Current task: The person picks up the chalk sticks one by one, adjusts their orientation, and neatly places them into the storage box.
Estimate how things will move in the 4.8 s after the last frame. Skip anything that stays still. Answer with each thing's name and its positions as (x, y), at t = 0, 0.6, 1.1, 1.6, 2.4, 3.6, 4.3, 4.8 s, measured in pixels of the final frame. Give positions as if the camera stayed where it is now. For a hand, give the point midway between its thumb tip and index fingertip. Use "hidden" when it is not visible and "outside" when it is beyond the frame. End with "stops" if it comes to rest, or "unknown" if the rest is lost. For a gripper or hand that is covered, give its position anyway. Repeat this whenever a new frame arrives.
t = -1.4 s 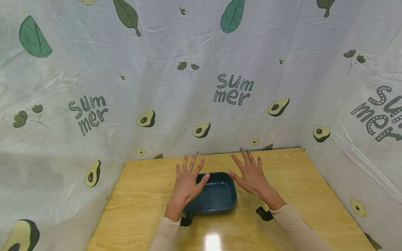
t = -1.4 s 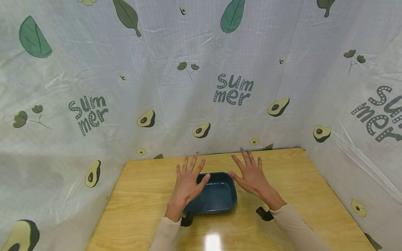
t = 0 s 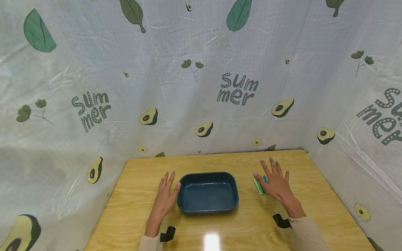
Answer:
green chalk stick: hidden hidden hidden hidden hidden (272, 185) (262, 181) (252, 173)
left hand: (175, 178) (174, 184) (175, 189) stops
right hand: (256, 168) (266, 171) (271, 177) (272, 184) (272, 185) (271, 183) (261, 177) (251, 170)

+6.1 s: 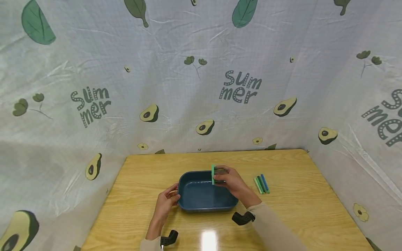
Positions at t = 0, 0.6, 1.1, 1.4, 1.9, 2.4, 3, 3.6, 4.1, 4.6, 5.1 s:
green chalk stick: (213, 175) (201, 185) (196, 191) (195, 192) (187, 193) stops
right hand: (211, 172) (199, 182) (194, 188) (193, 190) (197, 185) (208, 175) (230, 171) (250, 170) (263, 171) (269, 176) (267, 179)

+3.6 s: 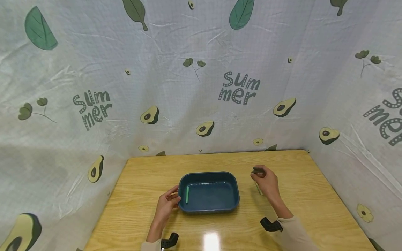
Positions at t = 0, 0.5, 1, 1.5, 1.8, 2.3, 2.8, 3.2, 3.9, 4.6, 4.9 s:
right hand: (250, 171) (263, 172) (270, 176) (268, 180) stops

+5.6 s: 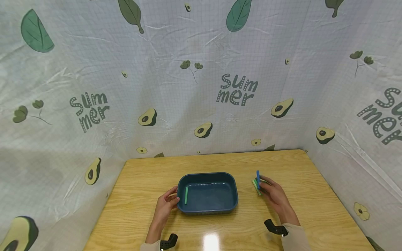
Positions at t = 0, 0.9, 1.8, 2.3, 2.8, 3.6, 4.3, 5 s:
blue chalk stick: (258, 180) (248, 179) (229, 173) (215, 177) (204, 183) (196, 193) (188, 197) (188, 197)
right hand: (257, 179) (247, 178) (229, 171) (214, 175) (203, 181) (194, 190) (193, 192) (202, 181)

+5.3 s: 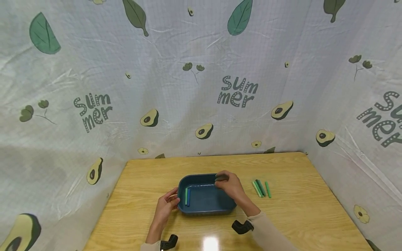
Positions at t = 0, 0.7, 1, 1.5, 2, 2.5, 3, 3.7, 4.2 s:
right hand: (213, 179) (243, 175) (252, 176) (260, 180) (269, 184) (271, 187) stops

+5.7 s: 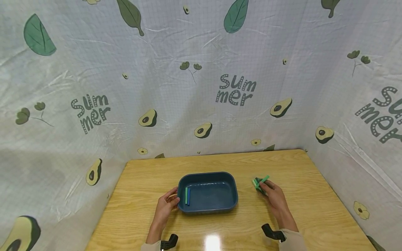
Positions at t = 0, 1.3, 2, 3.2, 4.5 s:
green chalk stick: (263, 181) (246, 180) (232, 178) (204, 188) (193, 197)
right hand: (258, 180) (245, 175) (231, 173) (202, 183) (191, 193)

